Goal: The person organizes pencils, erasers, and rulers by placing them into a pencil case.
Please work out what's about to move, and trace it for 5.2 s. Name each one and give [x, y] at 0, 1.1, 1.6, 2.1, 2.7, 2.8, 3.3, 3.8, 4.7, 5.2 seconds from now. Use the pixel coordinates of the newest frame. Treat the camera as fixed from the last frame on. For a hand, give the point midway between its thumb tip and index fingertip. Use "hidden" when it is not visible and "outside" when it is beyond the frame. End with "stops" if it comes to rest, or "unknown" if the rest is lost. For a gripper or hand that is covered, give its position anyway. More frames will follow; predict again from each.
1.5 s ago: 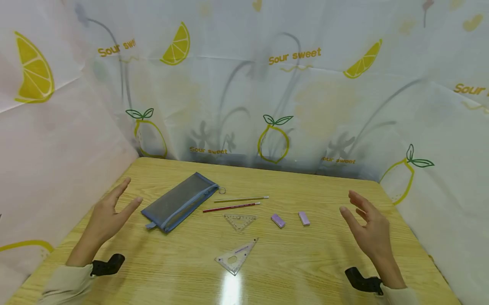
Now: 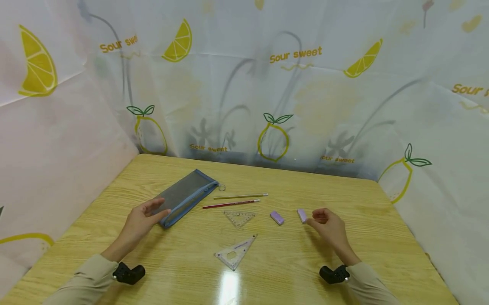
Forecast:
light purple eraser: [302, 215] [303, 215] [303, 215] [305, 216] [304, 217] [304, 216] [299, 211] [283, 210] [258, 205] [236, 202]
left hand: [161, 205] [166, 211] [166, 210] [163, 205] [159, 201] [158, 200] [158, 198] [156, 197] [150, 196] [150, 198]
right hand: [307, 218] [299, 220] [301, 220] [304, 219] [303, 219] [303, 218] [298, 215] [282, 214] [257, 209] [234, 206]

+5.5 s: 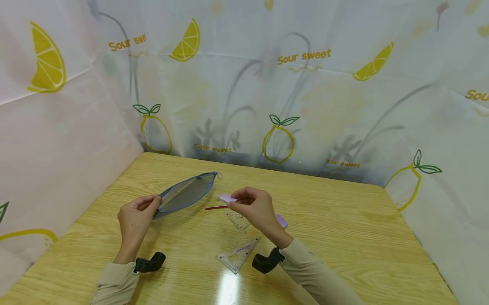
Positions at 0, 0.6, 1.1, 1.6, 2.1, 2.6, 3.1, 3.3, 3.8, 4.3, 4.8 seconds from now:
light purple eraser: [228, 199] [209, 197] [208, 194] [202, 193] [198, 196] [194, 199] [195, 202] [184, 200] stops
right hand: [226, 202] [208, 201] [201, 197] [194, 197] [191, 198] [188, 203] [187, 204] [189, 204] [189, 200] [191, 195] [192, 194]

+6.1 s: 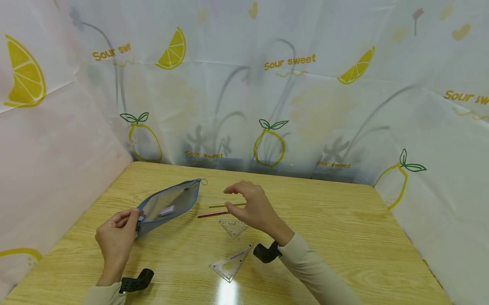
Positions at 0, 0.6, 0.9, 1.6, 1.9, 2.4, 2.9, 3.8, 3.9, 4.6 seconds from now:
right hand: [220, 199] [237, 204] [247, 207] [265, 214] [270, 218] [272, 224] [271, 227] [271, 230] [271, 229] [271, 223]

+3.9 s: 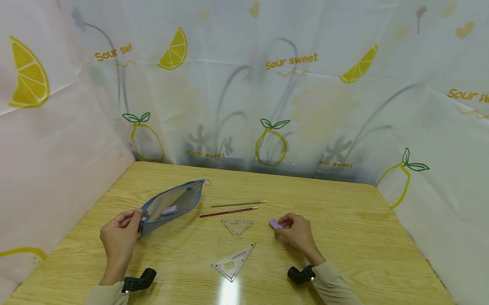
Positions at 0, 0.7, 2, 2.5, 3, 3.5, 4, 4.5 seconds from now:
purple eraser: [276, 225] [275, 219] [264, 214] [252, 210] [236, 207] [226, 203] [213, 202] [202, 205]
right hand: [273, 229] [273, 223] [261, 218] [249, 214] [234, 211] [223, 207] [209, 205] [198, 209]

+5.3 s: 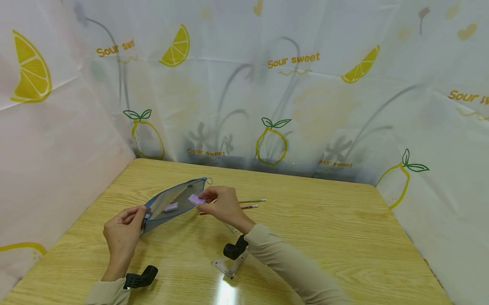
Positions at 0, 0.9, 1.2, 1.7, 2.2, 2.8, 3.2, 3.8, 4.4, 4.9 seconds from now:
purple eraser: [196, 200] [193, 201] [193, 202] [193, 204] [183, 208] [176, 199] stops
left hand: [138, 208] [140, 208] [140, 209] [139, 209] [138, 208] [138, 209] [136, 208] [132, 206] [127, 205] [127, 205]
right hand: [193, 203] [186, 203] [187, 204] [186, 205] [185, 205] [187, 202] [192, 200] [201, 198] [208, 200] [218, 205]

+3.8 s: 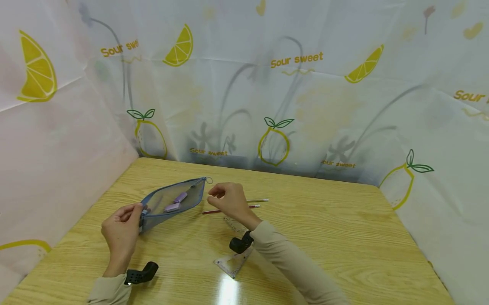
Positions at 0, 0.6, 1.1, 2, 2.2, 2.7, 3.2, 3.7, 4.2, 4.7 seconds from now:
right hand: [204, 197] [210, 199] [220, 205] [225, 238] [226, 246] [227, 259] [226, 266] stops

